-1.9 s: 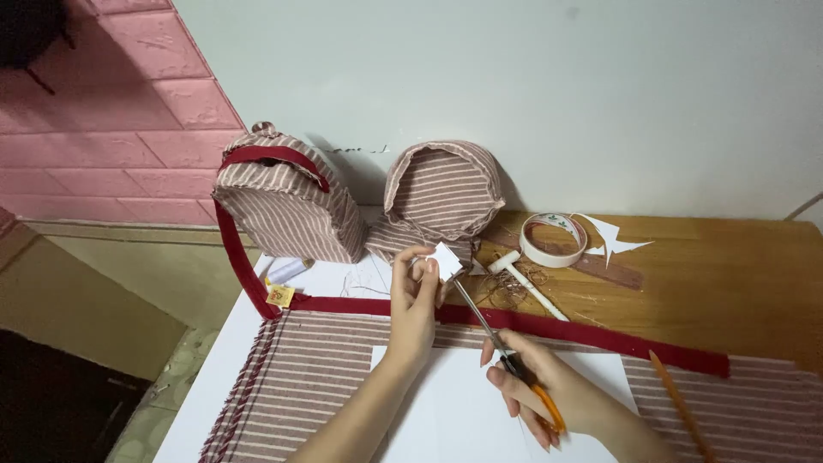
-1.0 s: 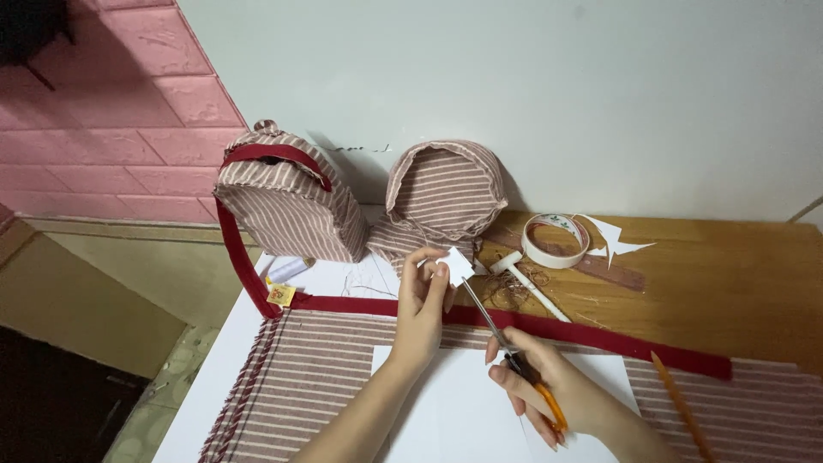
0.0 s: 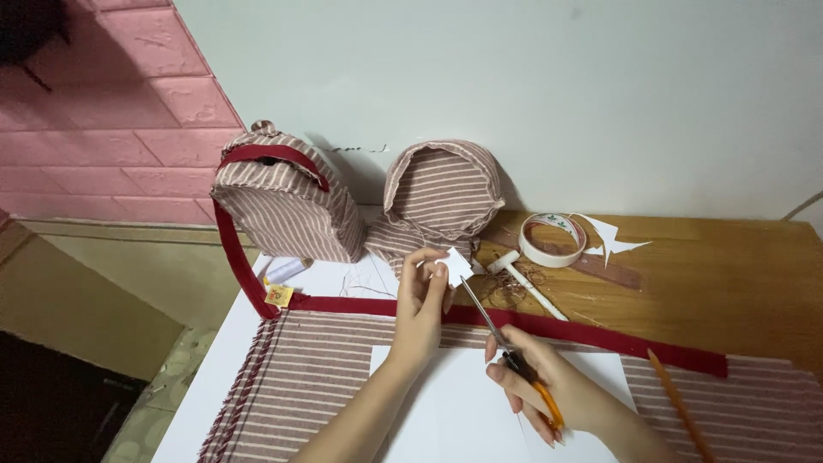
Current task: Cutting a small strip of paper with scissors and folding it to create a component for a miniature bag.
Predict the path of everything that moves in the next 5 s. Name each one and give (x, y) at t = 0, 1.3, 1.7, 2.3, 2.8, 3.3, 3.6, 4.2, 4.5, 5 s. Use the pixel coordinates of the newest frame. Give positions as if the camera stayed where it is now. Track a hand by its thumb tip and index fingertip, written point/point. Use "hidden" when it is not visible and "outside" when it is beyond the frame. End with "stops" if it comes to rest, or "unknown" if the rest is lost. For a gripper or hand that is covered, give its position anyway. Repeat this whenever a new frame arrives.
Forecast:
small white paper strip: (455, 266) (453, 265) (415, 252) (496, 300) (508, 300) (508, 302) (510, 300) (508, 300) (512, 304) (514, 304)
orange-handled scissors: (512, 360) (509, 356) (506, 362) (555, 320) (565, 317) (563, 318) (564, 318) (562, 322) (568, 319) (575, 313)
left hand: (442, 267)/(446, 259) (441, 268)/(439, 258) (410, 263)/(409, 253) (486, 298)/(493, 280) (497, 306)/(499, 279) (499, 310)/(503, 281) (500, 309)/(502, 280) (498, 313)/(503, 278) (502, 315)/(521, 301) (510, 321)/(524, 295)
right hand: (485, 364)/(492, 367) (479, 367)/(497, 366) (477, 375)/(494, 372) (516, 323)/(541, 321) (523, 320)/(552, 315) (522, 321)/(551, 313) (524, 322)/(555, 315) (522, 327)/(552, 323) (526, 324)/(559, 316) (529, 320)/(562, 310)

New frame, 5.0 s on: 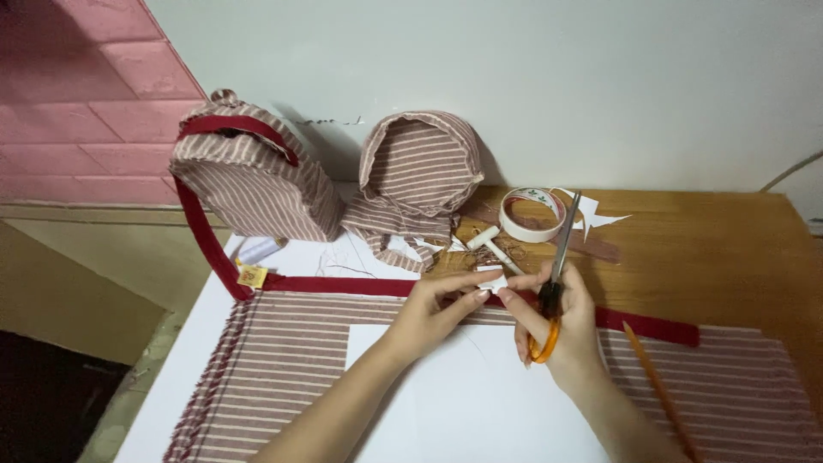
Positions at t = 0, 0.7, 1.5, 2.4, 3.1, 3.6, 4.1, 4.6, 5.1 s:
small white paper strip: (491, 280) (439, 244) (411, 227) (413, 230) (419, 232) (406, 224) (411, 224) stops
orange-handled scissors: (552, 288) (509, 295) (483, 294) (481, 284) (476, 285) (480, 300) (482, 313) stops
left hand: (486, 298)/(500, 271) (430, 249)/(444, 241) (412, 239)/(417, 219) (417, 242)/(420, 225) (416, 245)/(423, 226) (407, 242)/(387, 205) (412, 243)/(402, 211) stops
right hand: (506, 296)/(539, 285) (485, 319)/(501, 277) (496, 323)/(477, 264) (510, 314)/(475, 271) (506, 318)/(471, 273) (493, 340)/(473, 275) (480, 340)/(468, 283) stops

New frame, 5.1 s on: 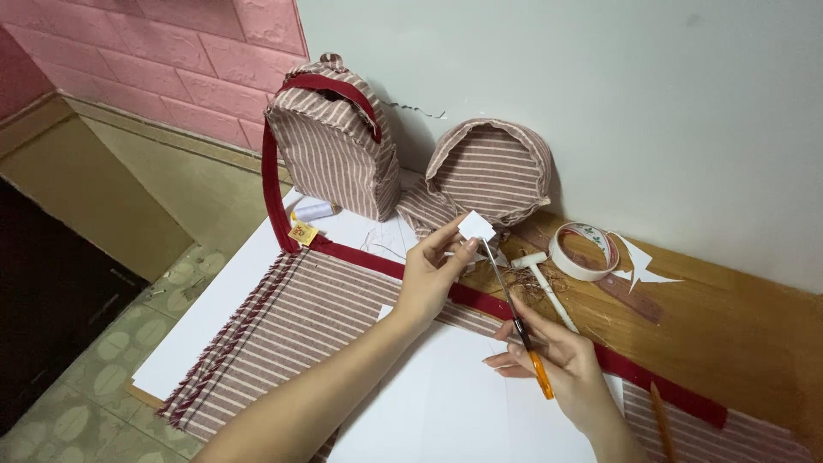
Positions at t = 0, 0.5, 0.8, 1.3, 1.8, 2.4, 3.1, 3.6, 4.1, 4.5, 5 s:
small white paper strip: (476, 228) (475, 227) (474, 227) (468, 223) (472, 226) (476, 230) (523, 290) (535, 313) (539, 313) (531, 318) (533, 322)
orange-handled scissors: (521, 327) (518, 328) (518, 329) (519, 335) (524, 332) (527, 330) (577, 316) (574, 322) stops
left hand: (475, 245)/(467, 211) (473, 243)/(467, 211) (473, 243)/(466, 210) (467, 239)/(460, 209) (471, 244)/(465, 210) (474, 245)/(469, 213) (516, 306)/(531, 267) (525, 335)/(548, 292) (533, 330)/(546, 278) (525, 310)/(539, 271) (525, 315)/(545, 283)
right hand: (510, 351)/(513, 295) (508, 352)/(511, 297) (507, 356)/(510, 298) (516, 358)/(508, 300) (522, 351)/(515, 299) (525, 349)/(517, 296) (548, 317)/(574, 294) (544, 321)/(563, 305) (546, 321)/(571, 305) stops

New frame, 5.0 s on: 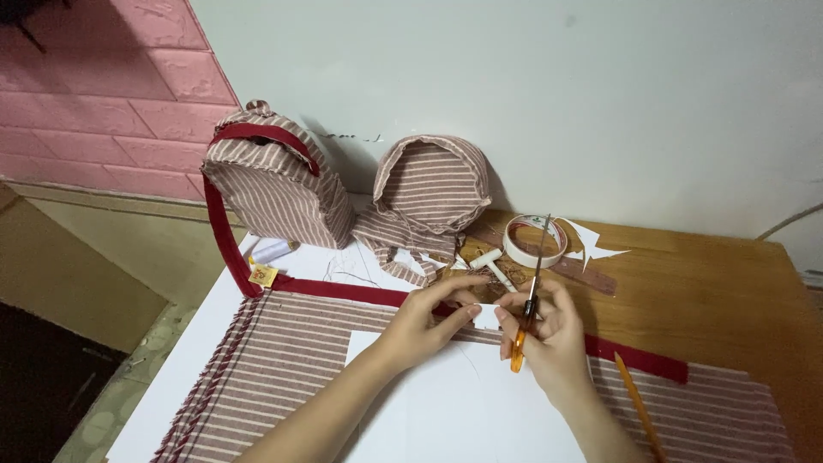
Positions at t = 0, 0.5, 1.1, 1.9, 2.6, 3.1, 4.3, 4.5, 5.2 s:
small white paper strip: (487, 316) (489, 328) (411, 250) (454, 279) (487, 306) stops
orange-handled scissors: (529, 310) (532, 307) (494, 294) (523, 321) (530, 323) (533, 326) (526, 329) (519, 333) (525, 329)
left hand: (477, 312)/(489, 278) (487, 321)/(501, 291) (397, 243)/(409, 229) (448, 278)/(458, 252) (479, 312)/(489, 283) (480, 314)/(483, 278) (481, 311)/(467, 265) (478, 306)/(468, 265) (488, 316)/(469, 270)
right hand: (499, 315)/(524, 291) (503, 317)/(519, 292) (494, 335)/(499, 271) (490, 333)/(507, 308) (487, 336)/(523, 324) (489, 337)/(532, 329) (485, 335)/(524, 318) (478, 341)/(512, 324) (486, 336)/(523, 321)

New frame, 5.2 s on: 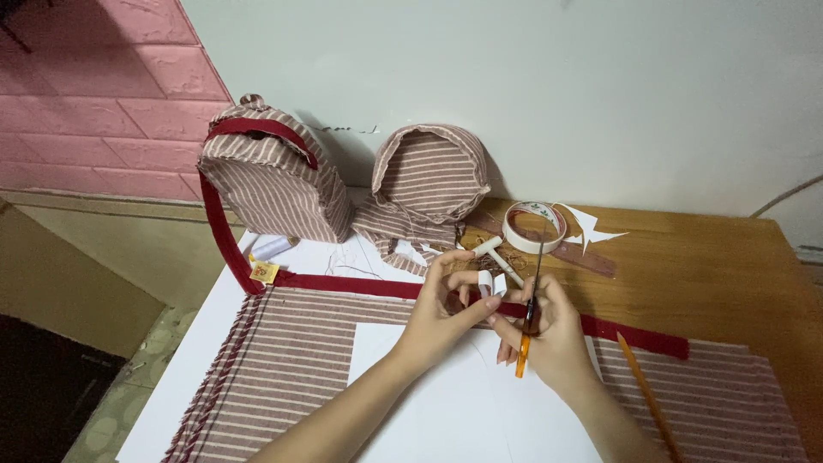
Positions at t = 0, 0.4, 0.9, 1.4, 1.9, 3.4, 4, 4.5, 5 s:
orange-handled scissors: (530, 313) (529, 312) (531, 311) (535, 311) (528, 313) (529, 311) (535, 303) (541, 295) (541, 295)
left hand: (494, 300)/(473, 256) (486, 292)/(461, 256) (489, 294)/(466, 255) (486, 293)/(477, 253) (483, 288)/(480, 260) (494, 299)/(485, 261) (495, 301)/(488, 265) (496, 312)/(493, 270) (495, 314)/(496, 277)
right hand: (492, 321)/(527, 304) (488, 319)/(523, 305) (490, 318)/(523, 303) (495, 311)/(526, 299) (488, 317)/(522, 305) (492, 319)/(525, 303) (496, 310)/(527, 298) (515, 291)/(528, 295) (510, 299)/(535, 295)

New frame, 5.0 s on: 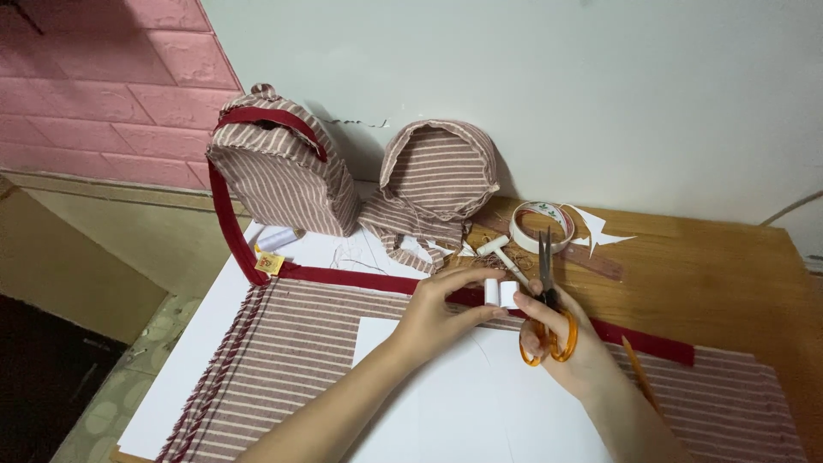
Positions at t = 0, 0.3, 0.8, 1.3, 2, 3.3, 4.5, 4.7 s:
orange-handled scissors: (548, 296) (546, 297) (546, 298) (545, 296) (546, 311) (543, 315) stops
left hand: (501, 314)/(504, 276) (502, 314)/(505, 278) (501, 314)/(504, 278) (502, 309)/(500, 270) (490, 295)/(493, 263) (494, 292)/(502, 272) (481, 283)/(490, 263) (485, 288)/(494, 270)
right hand: (516, 299)/(541, 296) (510, 303)/(537, 299) (512, 305)/(538, 297) (519, 292)/(519, 287) (497, 315)/(544, 305) (502, 318)/(536, 318) stops

